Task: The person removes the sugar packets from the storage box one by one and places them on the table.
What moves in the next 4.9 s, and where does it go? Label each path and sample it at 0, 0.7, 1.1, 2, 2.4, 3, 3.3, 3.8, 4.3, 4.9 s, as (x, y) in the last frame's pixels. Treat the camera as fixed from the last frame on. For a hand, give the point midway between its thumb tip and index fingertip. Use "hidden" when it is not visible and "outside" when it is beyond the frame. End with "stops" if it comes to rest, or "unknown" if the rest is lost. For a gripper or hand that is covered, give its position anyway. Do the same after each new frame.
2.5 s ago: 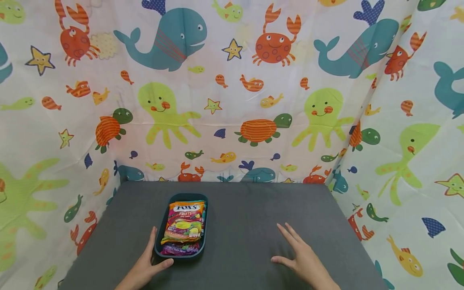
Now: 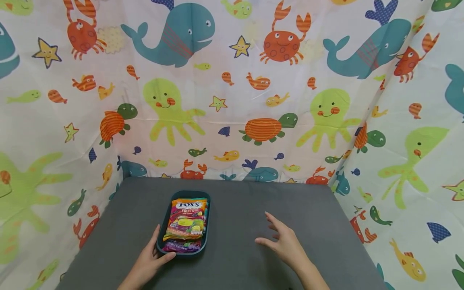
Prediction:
right hand: (261, 224) (254, 220) (251, 220) (244, 218) (241, 217) (234, 215) (231, 213) (224, 212) (219, 212) (212, 211)

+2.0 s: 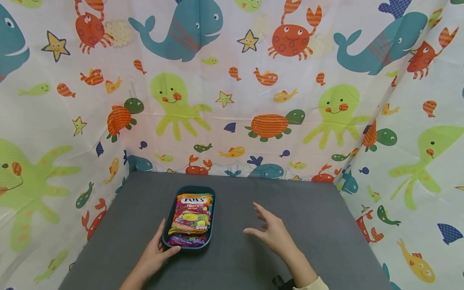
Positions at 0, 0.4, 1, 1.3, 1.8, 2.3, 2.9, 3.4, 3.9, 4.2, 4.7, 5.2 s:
right hand: (250, 215) (246, 213) (240, 211) (236, 210) (229, 208) (225, 208) (217, 207) (214, 204) (211, 202) (209, 201) (205, 204) (199, 206)

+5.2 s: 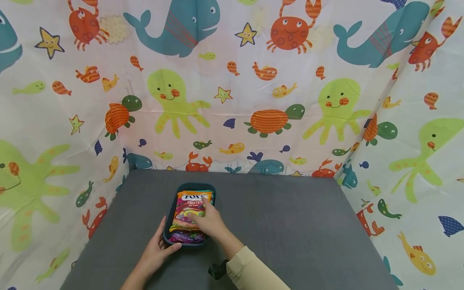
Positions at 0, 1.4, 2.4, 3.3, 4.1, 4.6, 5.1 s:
orange Fox's Fruits candy packet: (191, 211) (188, 215) (188, 213) (196, 203) (213, 195) (218, 194) (225, 192)
right hand: (199, 203) (197, 209) (196, 208) (206, 197) (223, 190) (229, 188) (237, 187)

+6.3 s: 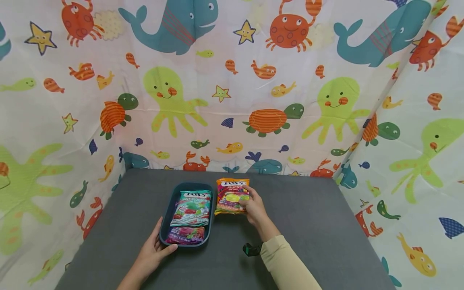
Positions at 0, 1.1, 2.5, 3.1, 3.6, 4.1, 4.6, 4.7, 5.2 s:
right hand: (243, 191) (243, 193) (244, 195) (245, 197) (246, 192) (234, 188) (221, 187) (219, 187) (206, 189)

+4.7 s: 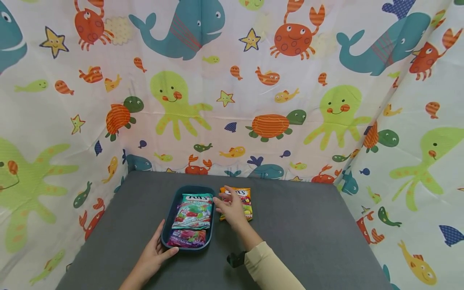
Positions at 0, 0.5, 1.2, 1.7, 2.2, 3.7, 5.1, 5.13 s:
right hand: (221, 190) (209, 192) (200, 194) (203, 196) (200, 201) (199, 202) (204, 201) (204, 201)

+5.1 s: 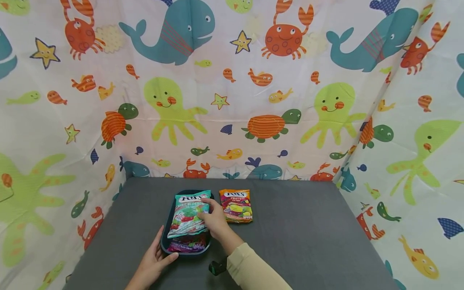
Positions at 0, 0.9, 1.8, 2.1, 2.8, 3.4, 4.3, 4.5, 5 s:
teal Fox's Mint Blossom candy packet: (191, 213) (199, 212) (223, 209) (231, 207) (247, 205) (257, 204) (269, 201) stops
right hand: (202, 204) (212, 201) (236, 199) (243, 198) (259, 196) (269, 196) (280, 193) stops

